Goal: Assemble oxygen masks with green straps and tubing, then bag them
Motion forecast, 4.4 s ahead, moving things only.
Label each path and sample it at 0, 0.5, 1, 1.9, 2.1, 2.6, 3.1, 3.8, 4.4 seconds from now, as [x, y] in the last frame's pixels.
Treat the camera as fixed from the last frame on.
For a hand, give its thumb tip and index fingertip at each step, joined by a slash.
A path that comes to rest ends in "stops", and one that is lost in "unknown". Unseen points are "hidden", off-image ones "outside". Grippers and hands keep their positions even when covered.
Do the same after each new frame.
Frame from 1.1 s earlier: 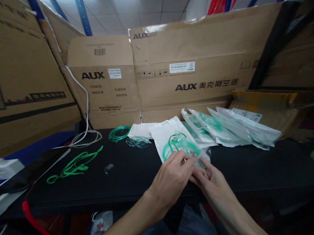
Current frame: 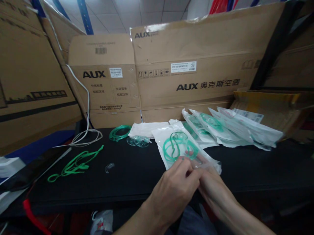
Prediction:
white and clear packaging pouch: [182, 146] [183, 149] [180, 155] [187, 142] [205, 116] [237, 114] stops
assembled mask with coiled green tubing: [180, 148] [179, 149] [178, 150] [181, 136] [200, 114] hidden hidden hidden hidden
left hand: [198, 175]/[203, 174] [196, 177]/[202, 172] [190, 195]/[193, 175] [181, 173]/[195, 172] [175, 165]/[186, 161] [180, 167]/[184, 165] [181, 168]/[183, 167] [174, 161]/[172, 162] [140, 140]/[140, 138]
right hand: [184, 161]/[187, 150] [185, 163]/[182, 156] [206, 189]/[194, 168] [208, 152]/[188, 136] [225, 130]/[212, 115] [245, 115]/[244, 119] [244, 108]/[261, 86] [144, 143]/[140, 138] [143, 143]/[142, 139]

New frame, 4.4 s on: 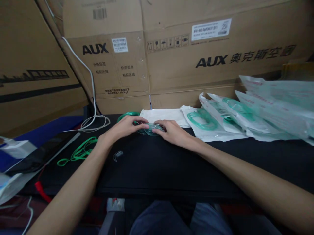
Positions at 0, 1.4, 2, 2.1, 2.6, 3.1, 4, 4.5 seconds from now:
clear green oxygen mask: [150, 129] [150, 125] [146, 144] [146, 144] [146, 144] [147, 144] [175, 163] [175, 160]
small metal nose clip: [119, 154] [119, 154] [119, 154] [119, 154] [119, 154] [118, 153] [163, 158] [162, 158]
left hand: [149, 127]/[149, 125] [145, 128]/[147, 124] [137, 133]/[141, 132] [127, 151]/[132, 141] [116, 160]/[121, 149] [119, 160]/[122, 150] [168, 166]/[174, 152] [166, 166]/[172, 151]
right hand: [153, 130]/[151, 126] [153, 128]/[154, 125] [147, 150]/[144, 141] [147, 150]/[146, 140] [148, 149]/[147, 141] [148, 149]/[147, 140] [173, 168]/[169, 161] [174, 164]/[171, 157]

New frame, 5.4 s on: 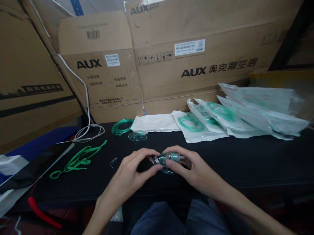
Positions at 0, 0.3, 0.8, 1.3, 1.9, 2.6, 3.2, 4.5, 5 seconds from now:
clear green oxygen mask: [168, 161] [167, 161] [167, 161] [167, 159] [166, 160] [157, 156] [154, 158] stops
small metal nose clip: [156, 161] [158, 162] [157, 159] [157, 158] [157, 154] [151, 150] [151, 153] stops
left hand: [158, 167]/[159, 157] [154, 161]/[160, 156] [156, 163]/[159, 157] [158, 165]/[160, 155] [154, 158]/[152, 158] [148, 152]/[150, 156] [149, 152]/[150, 146] [150, 155]/[151, 151] [149, 154]/[150, 148]
right hand: [166, 163]/[162, 158] [166, 161]/[162, 157] [167, 162]/[162, 157] [167, 162]/[162, 156] [167, 169]/[161, 157] [161, 150]/[158, 148] [158, 153]/[153, 152] [157, 154]/[155, 155] [159, 152]/[156, 153]

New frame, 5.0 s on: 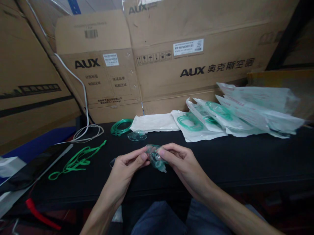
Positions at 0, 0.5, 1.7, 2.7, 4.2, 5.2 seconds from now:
clear green oxygen mask: [156, 158] [156, 159] [155, 164] [157, 163] [157, 164] [153, 164]
small metal nose clip: [151, 153] [151, 154] [153, 157] [153, 156] [155, 159] [149, 161]
left hand: [149, 154]/[150, 148] [152, 156]/[150, 153] [151, 154]/[146, 158] [152, 156]/[148, 158] [149, 159]/[147, 164] [145, 164]/[142, 171]
right hand: [159, 151]/[156, 153] [156, 154]/[156, 156] [156, 158]/[152, 159] [159, 157]/[154, 161] [163, 154]/[158, 152] [153, 175]/[150, 162]

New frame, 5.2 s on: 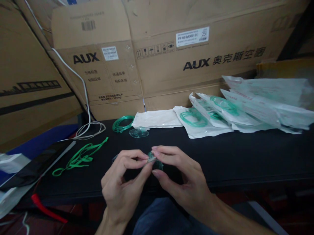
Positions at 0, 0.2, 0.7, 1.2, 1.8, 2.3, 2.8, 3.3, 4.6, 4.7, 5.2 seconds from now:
clear green oxygen mask: [156, 162] [156, 161] [150, 165] [151, 165] [149, 163] [148, 158] [147, 161] [146, 160] [156, 159] [157, 160] [155, 162]
small metal nose clip: [152, 159] [152, 158] [153, 157] [154, 156] [151, 154] [151, 154] [148, 156] [147, 155] [155, 153] stops
left hand: [147, 161]/[145, 169] [147, 161]/[145, 168] [149, 161]/[152, 156] [149, 162]/[152, 159] [147, 158]/[149, 157] [146, 158]/[149, 151] [143, 157]/[149, 157] [143, 157]/[146, 150] [158, 161]/[160, 149] [162, 164]/[163, 152] [101, 155]/[96, 147]
right hand: [156, 173]/[152, 160] [156, 172]/[151, 158] [160, 169]/[156, 160] [160, 169]/[155, 163] [156, 173]/[145, 169] [157, 167]/[153, 157] [156, 169]/[151, 164] [155, 171]/[153, 163] [160, 148]/[154, 155] [159, 151]/[156, 158] [158, 150]/[154, 160]

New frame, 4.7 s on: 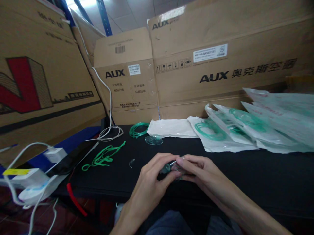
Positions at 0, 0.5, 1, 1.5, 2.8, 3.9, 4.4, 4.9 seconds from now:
clear green oxygen mask: [174, 169] [172, 170] [173, 170] [173, 171] [193, 159] [185, 179] [192, 171] [190, 169]
small metal nose clip: [173, 163] [172, 163] [173, 164] [172, 164] [191, 152] [180, 166] [189, 161] [188, 159]
green elastic strap: [106, 154] [111, 153] [112, 145] [90, 127] [167, 158] [176, 157] [176, 157] [180, 154]
green elastic strap: hidden hidden hidden [103, 156] [152, 159] [127, 157] [119, 160] [119, 160]
left hand: [178, 173]/[180, 161] [121, 157]/[116, 149] [115, 146]/[114, 148] [80, 115]/[75, 112] [165, 145]/[166, 133] [128, 160]/[129, 159] [157, 160]/[155, 152] [162, 162]/[162, 166]
right hand: [177, 160]/[173, 167] [176, 159]/[170, 168] [176, 160]/[171, 169] [175, 161]/[170, 170] [192, 144]/[192, 157] [180, 157]/[178, 169] [193, 151]/[189, 163] [194, 149]/[189, 161]

